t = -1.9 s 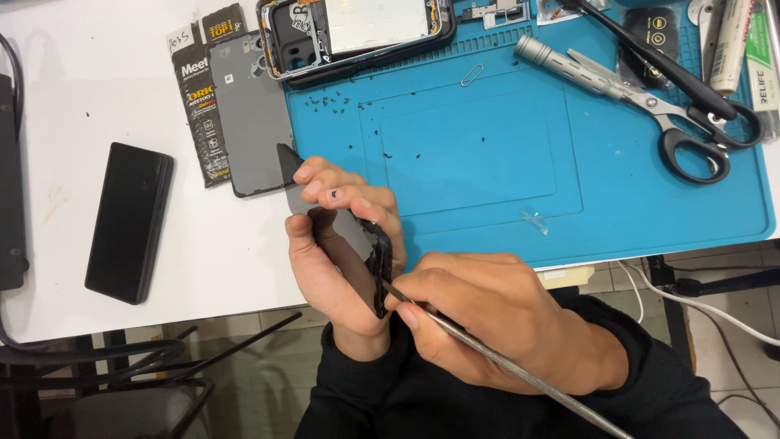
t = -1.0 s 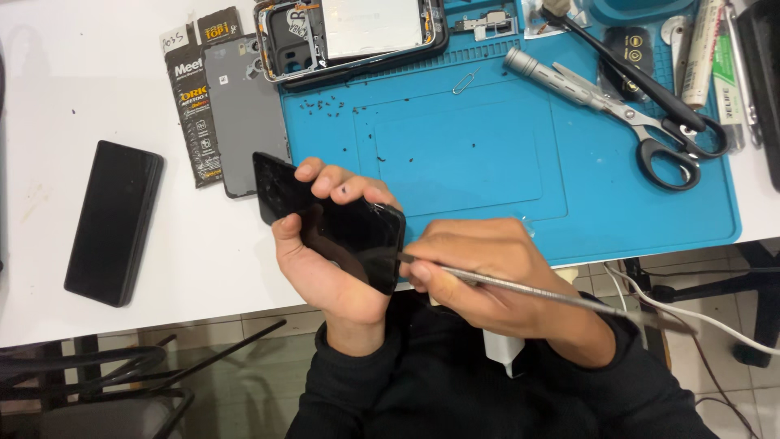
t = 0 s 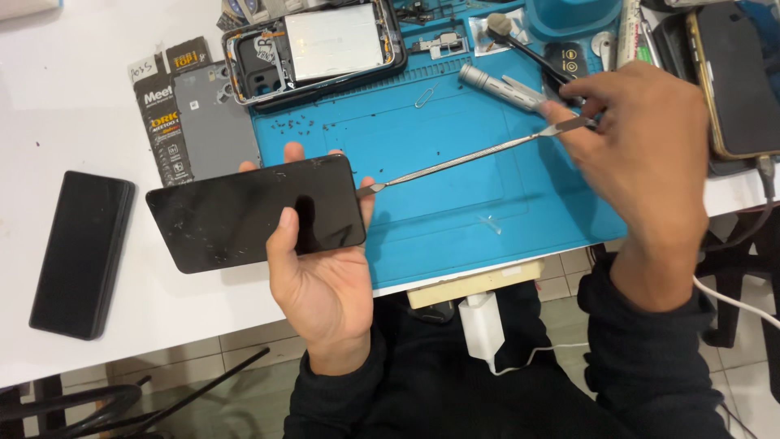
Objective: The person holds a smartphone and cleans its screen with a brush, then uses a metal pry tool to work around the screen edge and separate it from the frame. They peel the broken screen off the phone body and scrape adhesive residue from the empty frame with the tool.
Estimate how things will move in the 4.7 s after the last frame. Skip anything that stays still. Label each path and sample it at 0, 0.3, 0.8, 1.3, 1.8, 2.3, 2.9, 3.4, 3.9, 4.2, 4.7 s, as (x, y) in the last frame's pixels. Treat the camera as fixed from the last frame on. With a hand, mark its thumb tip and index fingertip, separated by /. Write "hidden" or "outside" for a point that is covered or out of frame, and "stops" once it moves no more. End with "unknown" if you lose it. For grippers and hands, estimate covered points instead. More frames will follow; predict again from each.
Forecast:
smartphone body (frame): (258, 213) (262, 211) (293, 211) (335, 208) (337, 207) (333, 205) (294, 228) (269, 246) (275, 237) (280, 240) (254, 257)
cracked phone screen panel: (258, 213) (262, 211) (293, 211) (335, 208) (337, 207) (333, 205) (294, 228) (269, 246) (275, 237) (280, 240) (254, 257)
long metal pry tool: (473, 156) (479, 163) (518, 225) (510, 347) (531, 344) (528, 342) (537, 224) (523, 212) (525, 211) (527, 214) (534, 95)
black plastic card with gold icons: (562, 67) (560, 78) (527, 84) (451, 238) (448, 238) (443, 227) (429, 185) (420, 186) (416, 187) (407, 187) (389, 189)
left hand: (287, 213)/(249, 163) (279, 215)/(252, 161) (298, 209)/(295, 158) (272, 201)/(359, 166) (282, 198)/(362, 173) (304, 197)/(359, 168) (362, 221)/(301, 174) (356, 236)/(297, 180) (362, 243)/(338, 182) (367, 241)/(338, 190) (350, 249)/(320, 201)
right hand: (545, 114)/(565, 92) (545, 116)/(559, 96) (572, 88)/(583, 86) (483, 213)/(494, 212) (492, 222)/(486, 222) (466, 229)/(464, 209) (438, 218)/(415, 209) (431, 210)/(418, 230) (435, 214)/(418, 225) (454, 202)/(422, 215) (520, 138)/(564, 169)

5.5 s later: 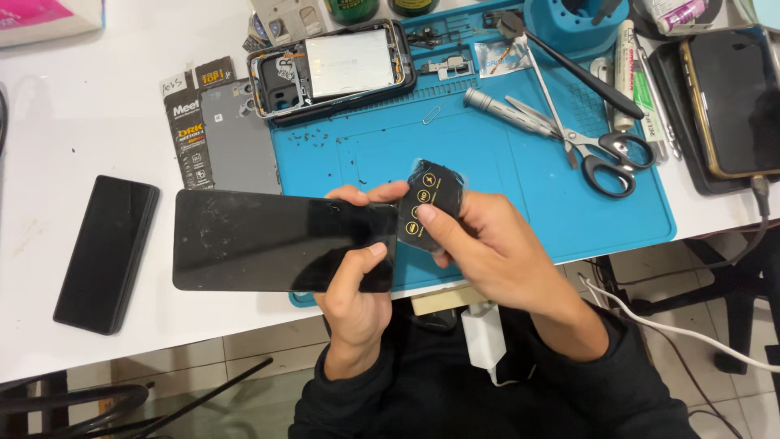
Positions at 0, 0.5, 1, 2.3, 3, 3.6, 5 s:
smartphone body (frame): (285, 241) (284, 241) (289, 237) (291, 236) (301, 234) stops
cracked phone screen panel: (285, 241) (284, 241) (289, 237) (291, 236) (301, 234) stops
black plastic card with gold icons: (431, 205) (424, 200) (427, 198) (446, 202) (451, 211) (432, 190) (431, 185)
small plastic parts packet with blue label: (502, 57) (502, 57) (502, 57) (502, 57) (502, 57) (502, 57) (496, 90)
left hand: (376, 253)/(364, 198) (349, 227)/(349, 195) (350, 221)/(351, 186) (376, 224)/(358, 183) (386, 230)/(378, 200) (366, 219)/(363, 187) (363, 217)/(357, 184)
right hand: (424, 214)/(401, 218) (409, 229)/(409, 232) (537, 81)/(527, 57) (422, 225)/(417, 247) (429, 222)/(427, 250) (467, 139)/(483, 80) (506, 103)/(527, 38)

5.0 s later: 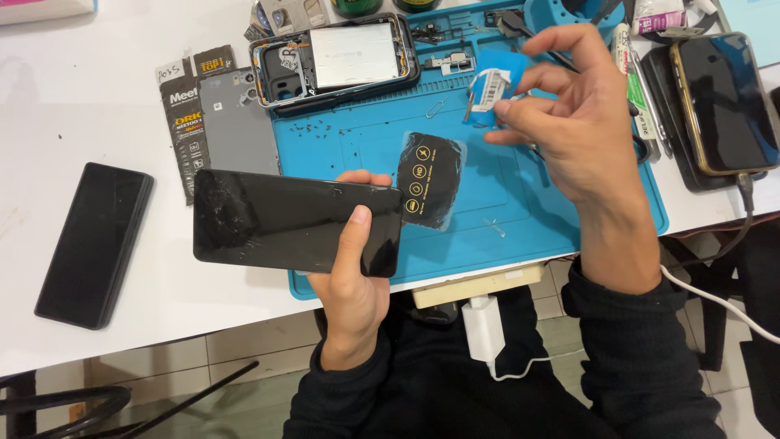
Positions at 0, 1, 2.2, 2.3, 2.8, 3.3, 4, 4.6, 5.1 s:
smartphone body (frame): (296, 223) (292, 224) (296, 219) (297, 220) (291, 222) (305, 215) (307, 215) (282, 233) (317, 224)
cracked phone screen panel: (296, 223) (292, 224) (296, 219) (297, 220) (291, 222) (305, 215) (307, 215) (282, 233) (317, 224)
black plastic card with gold icons: (430, 180) (423, 180) (419, 169) (419, 169) (418, 174) (441, 180) (452, 194) (429, 228) (442, 216)
small plastic parts packet with blue label: (495, 88) (500, 82) (481, 60) stops
left hand: (362, 211)/(356, 178) (359, 211)/(352, 177) (357, 203)/(353, 169) (359, 203)/(355, 171) (356, 206)/(349, 170) (374, 205)/(365, 172) (391, 215)/(389, 185) (287, 237)/(352, 192) (261, 278)/(319, 157)
right hand: (503, 102)/(524, 39) (505, 102)/(522, 44) (504, 82)/(503, 80) (502, 94)/(491, 81) (511, 118)/(499, 77) (504, 172)/(476, 170) (441, 198)/(434, 203) (403, 247)/(406, 272) (431, 221)/(423, 258)

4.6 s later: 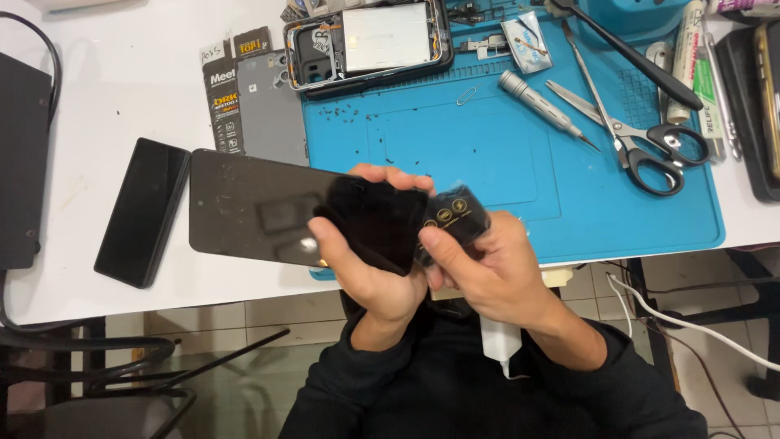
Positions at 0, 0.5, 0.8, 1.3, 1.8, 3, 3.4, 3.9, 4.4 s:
smartphone body (frame): (307, 215) (338, 209) (326, 220) (321, 234) (405, 183) (348, 150) (361, 143) (362, 127) (377, 118)
cracked phone screen panel: (307, 215) (338, 209) (326, 220) (321, 234) (405, 183) (348, 150) (361, 143) (362, 127) (377, 118)
black plastic card with gold icons: (455, 219) (470, 208) (454, 215) (479, 214) (504, 195) (463, 213) (483, 207) (490, 209) (517, 209)
left hand: (311, 219)/(378, 179) (280, 257)/(346, 141) (189, 275)/(260, 178) (233, 346)/(257, 207) (339, 292)/(316, 186) (374, 177)/(358, 151) (378, 172)/(363, 140) (384, 159)/(365, 123) (399, 153)/(384, 117)
right hand: (426, 237)/(428, 262) (457, 213)/(447, 249) (442, 222)/(434, 264) (458, 226)/(432, 272) (475, 208)/(448, 258) (441, 215)/(444, 221) (461, 204)/(457, 213) (467, 205)/(466, 231) (498, 193)/(478, 223)

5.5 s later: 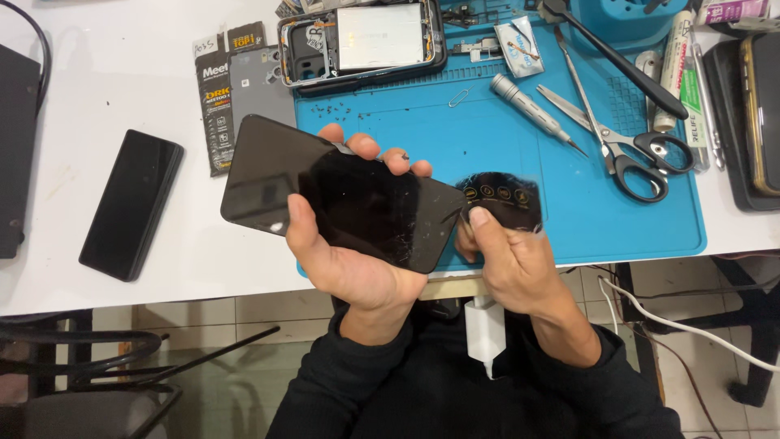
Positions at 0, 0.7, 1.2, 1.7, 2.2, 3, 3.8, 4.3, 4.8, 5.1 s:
smartphone body (frame): (341, 193) (339, 202) (320, 200) (363, 223) (367, 230) (412, 201) (414, 181) (439, 181) (435, 189) (427, 191)
cracked phone screen panel: (341, 193) (338, 204) (321, 204) (362, 225) (369, 233) (413, 203) (416, 182) (445, 181) (457, 189) (459, 191)
black plastic card with gold icons: (501, 202) (497, 215) (479, 230) (522, 170) (520, 191) (535, 180) (519, 142) (446, 90) (435, 76) (435, 81)
left hand: (292, 198)/(338, 141) (315, 208)/(331, 158) (272, 217)/(308, 150) (393, 265)/(321, 191) (397, 258)/(318, 196) (288, 217)/(354, 194) (342, 226)/(371, 153) (454, 274)/(429, 208) (451, 268)/(414, 191) (446, 270)/(410, 198)
right hand: (478, 210)/(477, 245) (471, 223)/(464, 246) (450, 243)/(445, 256) (495, 197)/(497, 244) (490, 206)/(484, 241) (496, 196)/(483, 227) (509, 162)/(492, 161) (441, 212)/(459, 130) (469, 191)/(471, 132) (476, 190)/(477, 143)

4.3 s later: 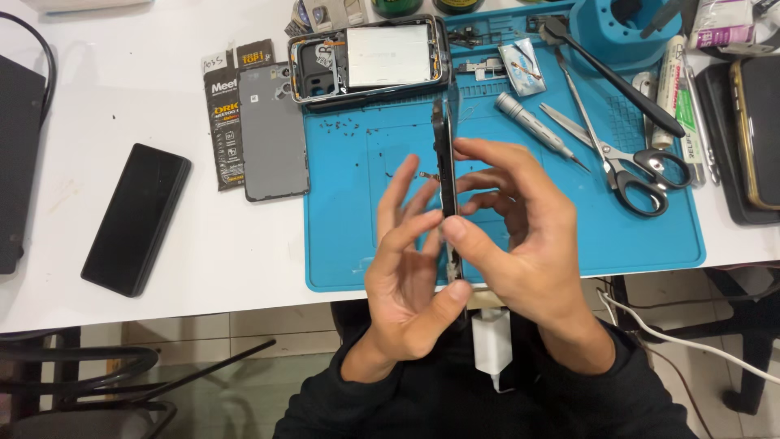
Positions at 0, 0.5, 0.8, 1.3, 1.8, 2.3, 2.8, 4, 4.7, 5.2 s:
smartphone body (frame): (445, 195) (440, 202) (432, 204) (424, 207) (423, 209) (422, 209) (410, 212) (398, 209) (394, 209) (382, 211)
cracked phone screen panel: (451, 195) (462, 202) (463, 205) (470, 201) (472, 187) (473, 174) (475, 174) (459, 160) (458, 160) (444, 178)
black plastic card with gold icons: (452, 107) (441, 94) (440, 99) (432, 97) (420, 103) (407, 103) (408, 102) (406, 107) hidden hidden
left hand: (460, 286)/(436, 221) (457, 281)/(420, 205) (452, 282)/(415, 211) (443, 281)/(412, 218) (447, 276)/(380, 209) (442, 267)/(376, 174) (424, 270)/(379, 182) (396, 224)/(380, 177) (393, 221)/(377, 178) (379, 230)/(356, 174)
right hand: (448, 225)/(464, 146) (474, 204)/(476, 148) (480, 203)/(480, 158) (496, 188)/(490, 162) (507, 170)/(491, 153) (513, 151)/(493, 143) (516, 149)/(492, 144) (453, 261)/(443, 242) (459, 252)/(433, 238) (492, 202)/(508, 138)

